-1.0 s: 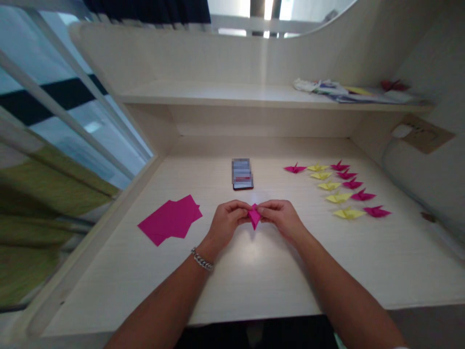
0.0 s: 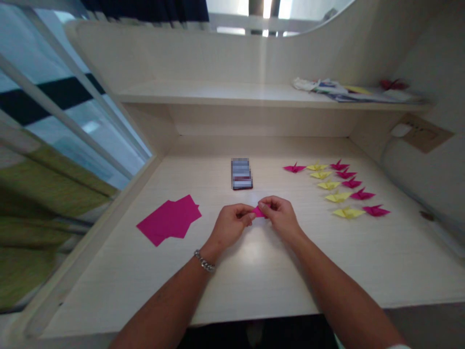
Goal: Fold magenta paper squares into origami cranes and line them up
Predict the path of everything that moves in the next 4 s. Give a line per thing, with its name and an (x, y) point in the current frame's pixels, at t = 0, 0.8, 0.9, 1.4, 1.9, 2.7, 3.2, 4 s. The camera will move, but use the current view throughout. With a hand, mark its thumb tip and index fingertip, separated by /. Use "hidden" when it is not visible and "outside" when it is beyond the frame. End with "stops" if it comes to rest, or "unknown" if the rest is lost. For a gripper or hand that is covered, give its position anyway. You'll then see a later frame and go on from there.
partly folded magenta origami paper: (257, 211) (256, 205) (255, 205) (254, 205) (254, 206) (252, 208) (253, 215) (256, 221)
left hand: (257, 215)/(259, 214) (255, 210)/(251, 200) (254, 209)/(251, 199) (253, 207)/(251, 199) (252, 208)/(247, 201) (250, 207)/(251, 205) (253, 208)/(252, 208) (257, 214)/(251, 208)

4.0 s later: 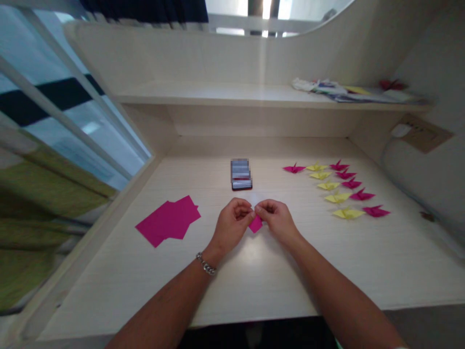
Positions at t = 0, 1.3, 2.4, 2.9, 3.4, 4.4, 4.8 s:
partly folded magenta origami paper: (255, 222) (248, 217) (252, 202) (253, 204) (254, 212) (256, 206) (254, 206)
left hand: (256, 215)/(250, 209) (249, 205)/(249, 211) (253, 210)/(248, 206) (254, 214)/(252, 210) (252, 214)/(250, 211) (253, 211)/(251, 204) (252, 210)/(249, 206)
right hand: (255, 209)/(256, 211) (246, 218)/(250, 223) (255, 209)/(257, 202) (253, 212)/(255, 210) (255, 214)/(260, 210) (257, 206)/(253, 203) (255, 209)/(256, 197)

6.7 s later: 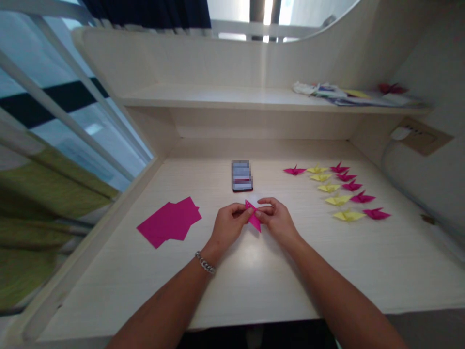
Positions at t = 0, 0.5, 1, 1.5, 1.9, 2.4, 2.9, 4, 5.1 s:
partly folded magenta origami paper: (254, 217) (244, 206) (245, 207) (245, 208) (245, 210) (247, 217) (247, 212) (253, 214) (251, 209)
left hand: (253, 211)/(253, 212) (250, 207)/(247, 206) (250, 209)/(247, 207) (250, 209)/(245, 205) (250, 209)/(244, 202) (251, 211)/(245, 202) (257, 217)/(250, 206) (252, 210)/(250, 208) (252, 210)/(249, 202)
right hand: (254, 214)/(259, 205) (252, 215)/(257, 210) (252, 215)/(255, 214) (254, 212)/(257, 211) (253, 212)/(253, 210) (254, 213)/(255, 218) (256, 210)/(256, 216) (258, 210)/(257, 214) (258, 210)/(254, 203)

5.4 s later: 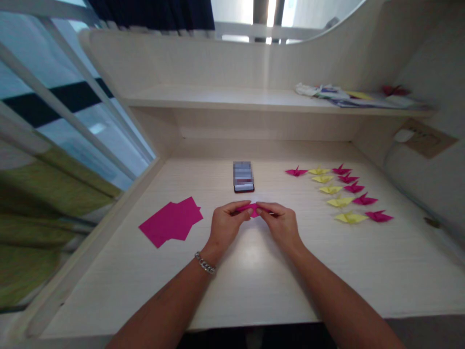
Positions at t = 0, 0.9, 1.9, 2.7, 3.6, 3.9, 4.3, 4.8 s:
partly folded magenta origami paper: (254, 210) (255, 221) (255, 221) (257, 223) (255, 223) (255, 222) (254, 208) (256, 214)
left hand: (253, 210)/(250, 202) (256, 218)/(256, 217) (256, 218)/(255, 215) (257, 220)/(258, 218) (255, 219)/(249, 211) (253, 218)/(250, 210) (253, 211)/(253, 204) (252, 212)/(251, 205)
right hand: (260, 211)/(256, 204) (257, 218)/(255, 217) (257, 217)/(254, 213) (259, 215)/(259, 212) (256, 219)/(259, 214) (261, 216)/(258, 210) (259, 208)/(253, 206) (259, 211)/(255, 212)

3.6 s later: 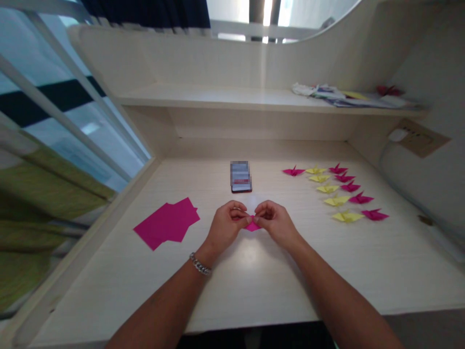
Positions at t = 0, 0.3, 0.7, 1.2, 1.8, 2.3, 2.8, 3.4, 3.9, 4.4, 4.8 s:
partly folded magenta origami paper: (252, 224) (252, 222) (251, 209) (253, 215) (253, 224) (254, 223) (254, 222) (253, 227) (254, 223) (253, 213) (253, 211)
right hand: (253, 220)/(256, 214) (258, 217)/(255, 211) (256, 209)/(250, 207) (256, 211)/(252, 212) (254, 221)/(252, 218) (255, 216)/(253, 215) (257, 218)/(254, 218) (256, 221)/(254, 225) (261, 216)/(259, 223) (256, 210)/(257, 205) (259, 209)/(257, 208)

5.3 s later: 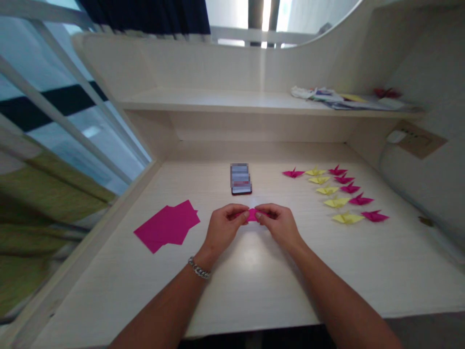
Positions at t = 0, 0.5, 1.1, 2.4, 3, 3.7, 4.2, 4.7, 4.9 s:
partly folded magenta origami paper: (252, 214) (253, 216) (253, 224) (254, 226) (253, 224) (255, 213) (253, 220) (253, 225) (254, 225)
left hand: (251, 214)/(249, 210) (253, 217)/(252, 212) (253, 222)/(253, 221) (253, 221)/(254, 220) (252, 221)/(249, 215) (252, 215)/(254, 210) (253, 219)/(254, 216) (253, 223)/(254, 221) (252, 223)/(254, 221)
right hand: (256, 215)/(255, 210) (258, 216)/(255, 213) (255, 223)/(253, 219) (256, 221)/(255, 219) (258, 219)/(256, 214) (256, 212)/(254, 210) (254, 218)/(252, 218) stops

